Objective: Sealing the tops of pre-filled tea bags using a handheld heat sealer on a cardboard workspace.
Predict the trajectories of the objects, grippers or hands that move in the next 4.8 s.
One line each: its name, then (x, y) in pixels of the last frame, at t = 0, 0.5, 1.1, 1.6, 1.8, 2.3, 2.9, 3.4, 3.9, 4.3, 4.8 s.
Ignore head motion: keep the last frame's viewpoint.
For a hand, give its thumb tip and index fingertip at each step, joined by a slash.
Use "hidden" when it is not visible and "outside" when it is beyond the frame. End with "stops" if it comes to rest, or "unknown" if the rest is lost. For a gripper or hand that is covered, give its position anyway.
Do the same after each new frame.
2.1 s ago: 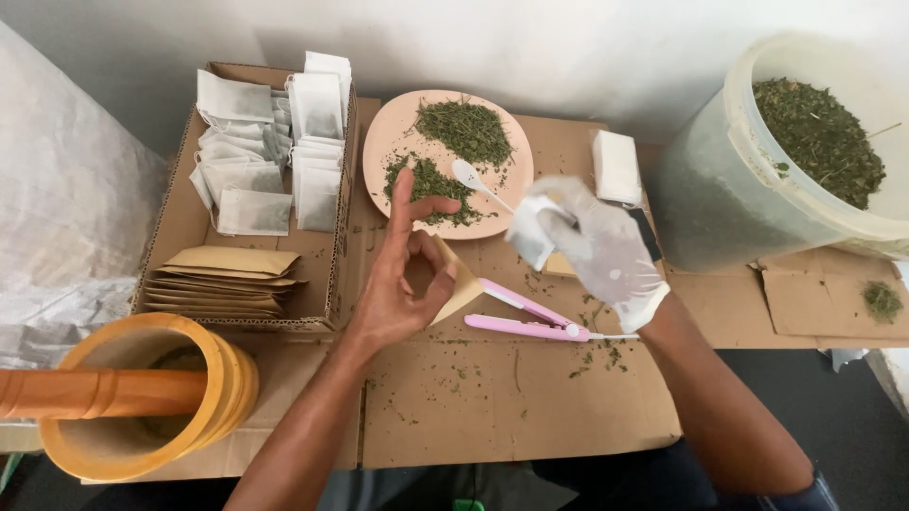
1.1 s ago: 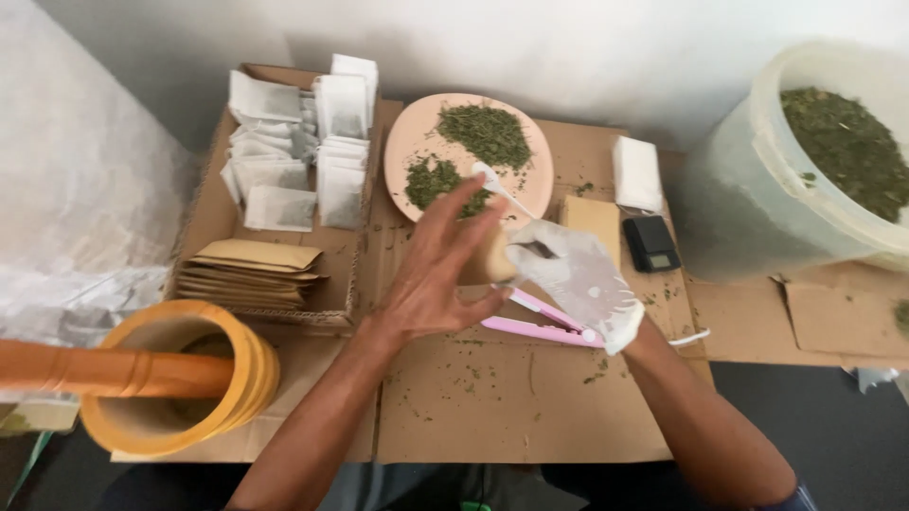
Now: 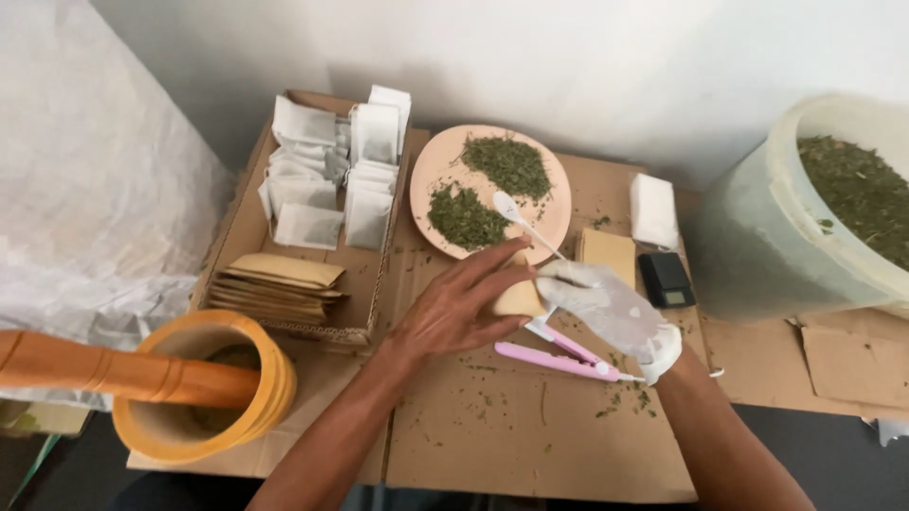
brown kraft paper sachet: (517, 290) (520, 290) (519, 297) (523, 307) (512, 296) (508, 288) (501, 281) stops
white filled tea bag: (541, 317) (544, 320) (551, 325) (549, 315) (549, 311) (551, 268) (539, 256) (535, 260) (527, 263) (516, 269) hidden
left hand: (528, 316)/(540, 273) (533, 317)/(545, 253) (505, 321)/(529, 252) (512, 328)/(540, 268) (509, 320)/(521, 256) (514, 322)/(510, 243) (515, 314)/(492, 224) (511, 308)/(488, 223) (509, 301)/(493, 225) (509, 293)/(496, 235) (513, 293)/(510, 246)
right hand: (533, 287)/(528, 287) (529, 296)/(533, 285) (527, 300)/(540, 289) (534, 307)/(534, 293) (528, 291)/(534, 284) (567, 275)/(560, 255) (532, 270)/(562, 175) (523, 272)/(528, 247) (529, 273)/(533, 253) (520, 281)/(520, 281) (489, 311)/(477, 297)

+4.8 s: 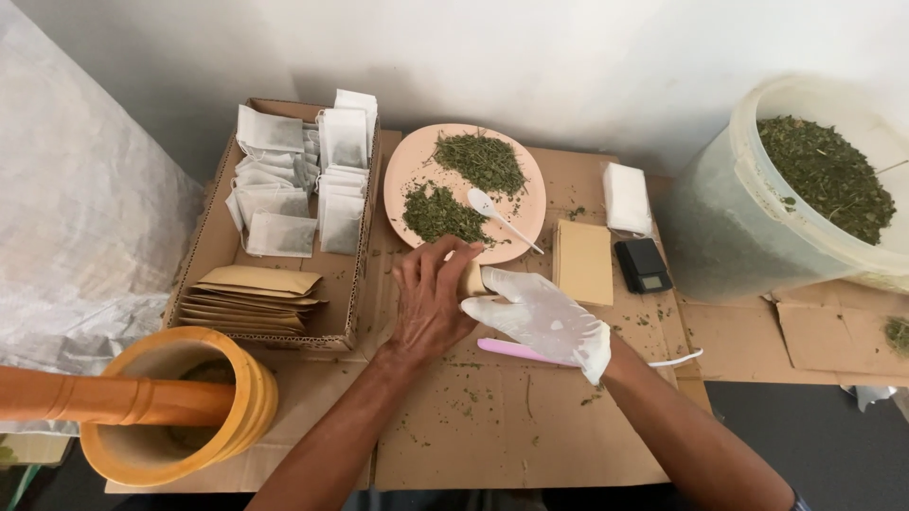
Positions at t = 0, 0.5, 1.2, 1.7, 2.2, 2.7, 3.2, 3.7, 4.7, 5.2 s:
brown kraft paper sachet: (473, 281) (476, 260) (484, 282) (480, 281) (475, 285) (459, 263) (472, 270) (482, 305) (472, 293) (474, 284)
left hand: (489, 291)/(481, 245) (473, 284)/(423, 209) (471, 292)/(473, 272) (449, 295)/(460, 279) (463, 296)/(467, 275) (436, 274)/(446, 261) (439, 274)/(452, 258) (486, 287)/(488, 281) (457, 272)/(461, 270) (445, 272)/(463, 267)
right hand: (463, 311)/(451, 298) (494, 280)/(489, 268) (497, 304)/(471, 289) (506, 306)/(487, 296) (507, 304)/(491, 300) (548, 260)/(557, 223) (498, 275)/(508, 275) (507, 302)/(519, 304) (537, 327)/(535, 272) (549, 365)/(554, 330)

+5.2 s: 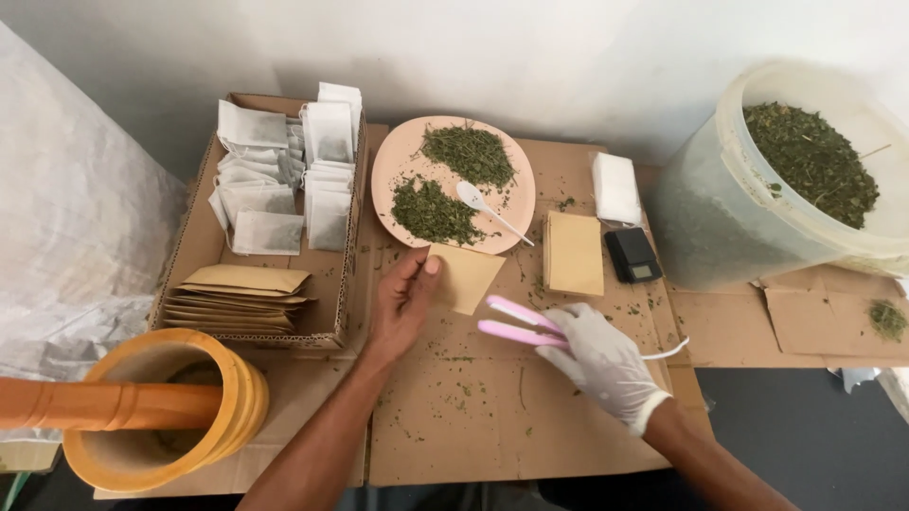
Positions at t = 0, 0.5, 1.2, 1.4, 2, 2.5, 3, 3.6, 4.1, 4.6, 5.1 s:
brown kraft paper sachet: (463, 277) (468, 283) (477, 300) (479, 300) (477, 299) (475, 302) (472, 300) (469, 295) stops
pink handheld heat sealer: (537, 326) (556, 285) (520, 289) (522, 287) (520, 286) (516, 290) (512, 290) (510, 284) stops
left hand: (434, 265)/(453, 260) (432, 269)/(456, 261) (454, 275)/(476, 272) (454, 275)/(478, 270) (460, 283)/(479, 266) (482, 298)/(483, 263) (482, 295)/(483, 264) (479, 290)/(481, 260) stops
right hand: (540, 355)/(545, 320) (545, 312)/(554, 257) (519, 308)/(523, 277) (520, 308)/(523, 277) (521, 306)/(524, 282) (517, 309)/(518, 285) (513, 308)/(516, 285) (511, 304)/(512, 279) stops

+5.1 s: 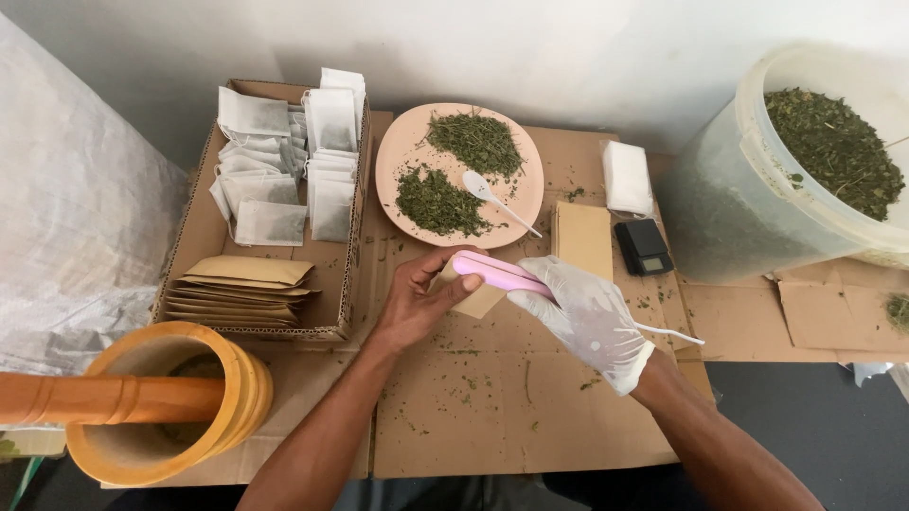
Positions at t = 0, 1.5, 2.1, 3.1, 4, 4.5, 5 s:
brown kraft paper sachet: (473, 288) (471, 287) (471, 286) (470, 286) (473, 284) (481, 285) (460, 253)
pink handheld heat sealer: (513, 277) (510, 275) (512, 274) (510, 274) (515, 272) (524, 268) (583, 252)
left hand: (483, 281)/(483, 252) (480, 281)/(480, 249) (480, 279)/(480, 249) (477, 278)/(478, 247) (481, 285)/(481, 247) (454, 266)/(473, 261) (421, 241)/(438, 237)
right hand: (516, 294)/(519, 269) (514, 295)/(515, 268) (514, 293)/(516, 266) (512, 292)/(515, 264) (518, 289)/(520, 261) (527, 287)/(529, 262) (577, 281)/(586, 242)

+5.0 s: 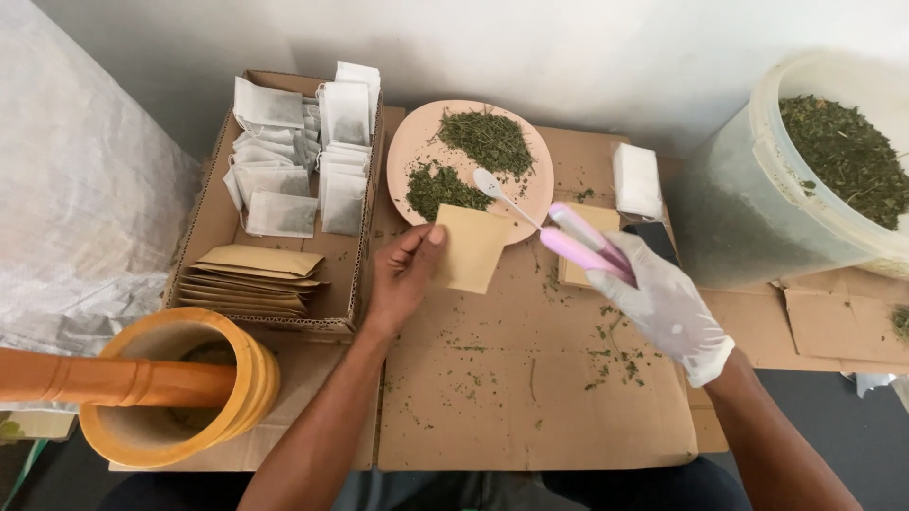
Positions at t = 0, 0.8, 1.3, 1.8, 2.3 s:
brown kraft paper sachet: (470, 248) (473, 245) (468, 240) (494, 258) hidden
pink handheld heat sealer: (594, 250) (534, 321) stops
left hand: (432, 235)/(448, 232) (431, 231)/(448, 227) (427, 229)/(443, 222) (478, 263)/(496, 222) (430, 286)/(441, 299)
right hand: (587, 279)/(597, 241) (528, 300)/(527, 265) (498, 254)/(505, 237) (517, 263)/(518, 250) (492, 277)/(487, 269)

